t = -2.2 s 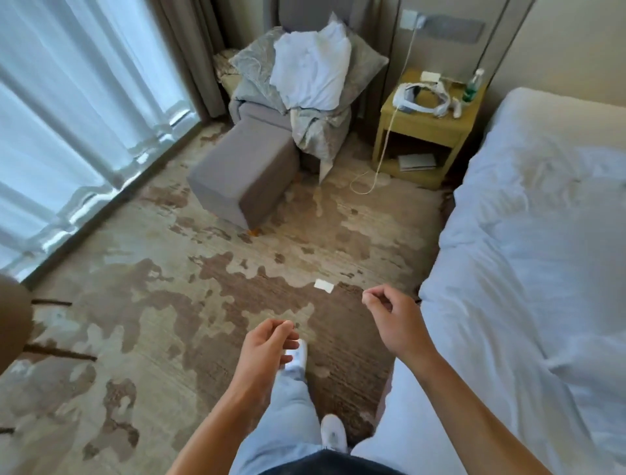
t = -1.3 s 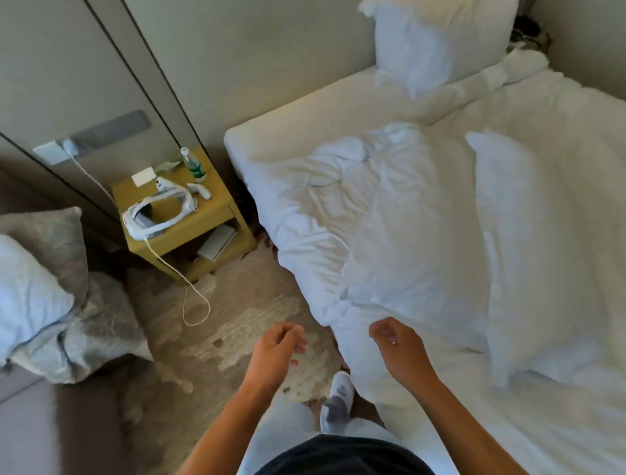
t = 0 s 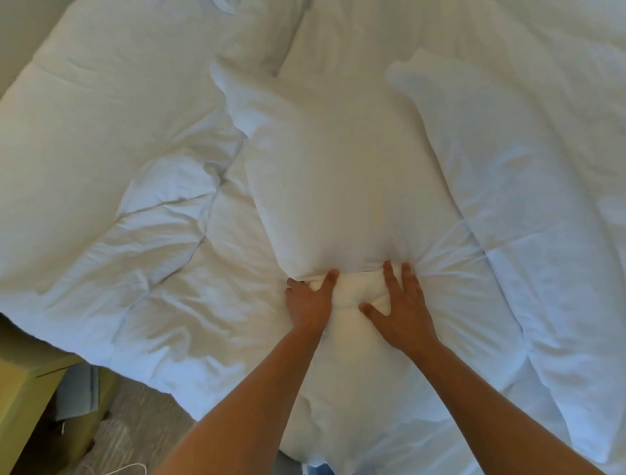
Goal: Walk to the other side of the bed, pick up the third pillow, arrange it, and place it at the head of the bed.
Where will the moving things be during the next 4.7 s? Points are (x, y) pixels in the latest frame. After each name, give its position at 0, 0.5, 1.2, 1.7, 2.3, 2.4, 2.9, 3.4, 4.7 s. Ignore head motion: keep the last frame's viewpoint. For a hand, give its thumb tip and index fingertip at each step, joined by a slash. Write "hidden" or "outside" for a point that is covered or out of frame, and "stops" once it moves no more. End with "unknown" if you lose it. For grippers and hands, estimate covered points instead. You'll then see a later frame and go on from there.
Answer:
large white pillow: (367, 260) (383, 281) outside outside (321, 442) (326, 424) (353, 413) (356, 422) (298, 300)
left hand: (337, 271)/(304, 279) (347, 274)/(345, 274) unknown
right hand: (361, 303)/(391, 261) (382, 314)/(423, 262) unknown

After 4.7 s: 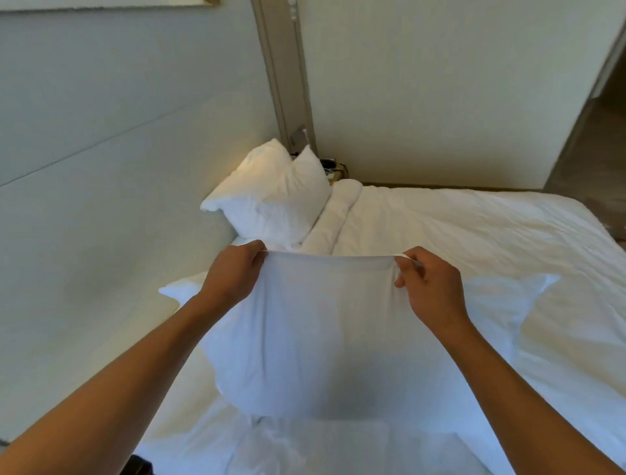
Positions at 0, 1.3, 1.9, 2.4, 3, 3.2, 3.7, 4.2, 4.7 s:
large white pillow: (342, 338) (160, 346) (191, 331) (186, 313) (117, 274) (117, 276) (132, 275) (121, 264) (122, 267)
left hand: (260, 251)/(257, 264) (148, 321)/(147, 329) (141, 308)/(137, 320) (132, 290)/(134, 300) (67, 272)/(63, 284) (78, 276)/(75, 288) (100, 272)/(97, 282) (89, 259)/(86, 268) (89, 266)/(89, 274)
right hand: (402, 257)/(400, 272) (252, 290)/(261, 297) (258, 282)/(263, 286) (246, 254)/(248, 263) (185, 215)/(191, 221) (188, 219)/(193, 225) (191, 222)/(197, 227) (177, 205)/(184, 209) (174, 212)/(182, 215)

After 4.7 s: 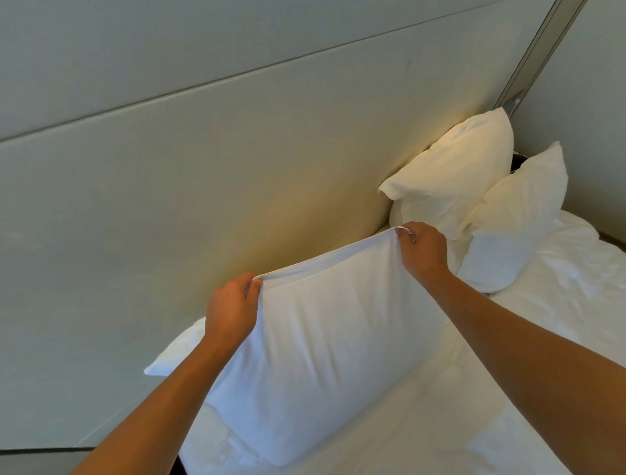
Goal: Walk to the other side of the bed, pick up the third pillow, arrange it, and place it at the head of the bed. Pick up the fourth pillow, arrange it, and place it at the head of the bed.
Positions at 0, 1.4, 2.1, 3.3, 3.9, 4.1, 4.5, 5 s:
large white pillow: (323, 345) (296, 292) (305, 244) stops
left hand: (253, 279)/(253, 301) (285, 322)/(284, 293) (473, 463)/(455, 439) outside outside outside outside outside
right hand: (401, 227)/(403, 231) (318, 300)/(346, 278) outside outside outside outside outside outside

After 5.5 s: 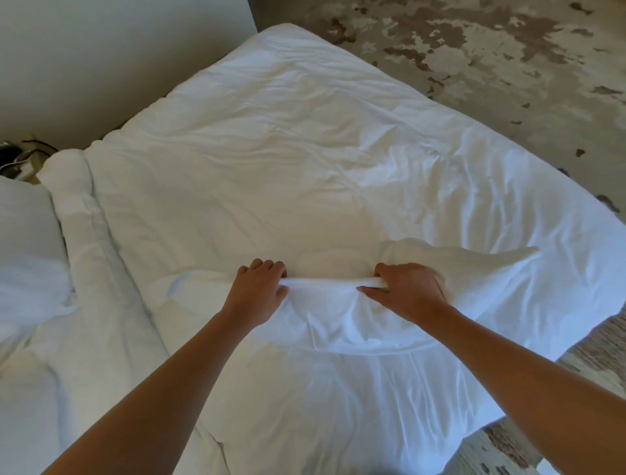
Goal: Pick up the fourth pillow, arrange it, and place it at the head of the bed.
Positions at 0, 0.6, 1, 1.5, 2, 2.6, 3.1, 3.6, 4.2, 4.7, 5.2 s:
smaller white pillow: (337, 302) (336, 325) (203, 441) outside outside outside outside outside outside outside outside
left hand: (286, 286)/(280, 277) (240, 304)/(244, 304) outside outside outside outside outside outside outside outside outside
right hand: (363, 288)/(386, 281) (360, 286)/(388, 297) (173, 352)/(234, 359) outside outside outside (130, 453)/(134, 464) outside outside outside outside

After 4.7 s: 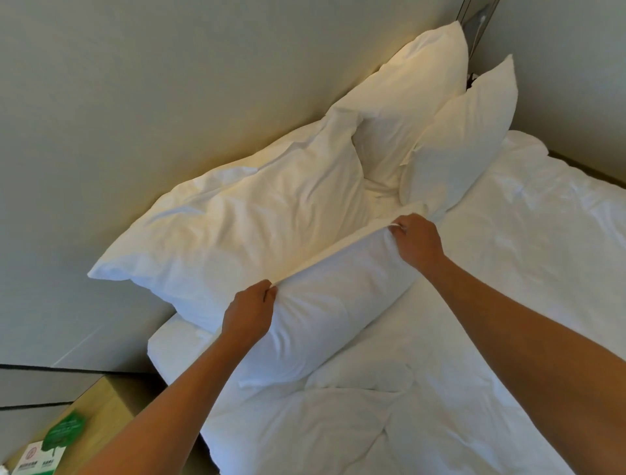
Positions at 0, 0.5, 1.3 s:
smaller white pillow: (333, 294) (355, 308) (327, 280)
left hand: (271, 284)/(267, 303) (309, 301)/(307, 321) (306, 309)/(304, 274)
right hand: (395, 225)/(395, 232) (430, 229)/(433, 236) (329, 310)/(377, 297)

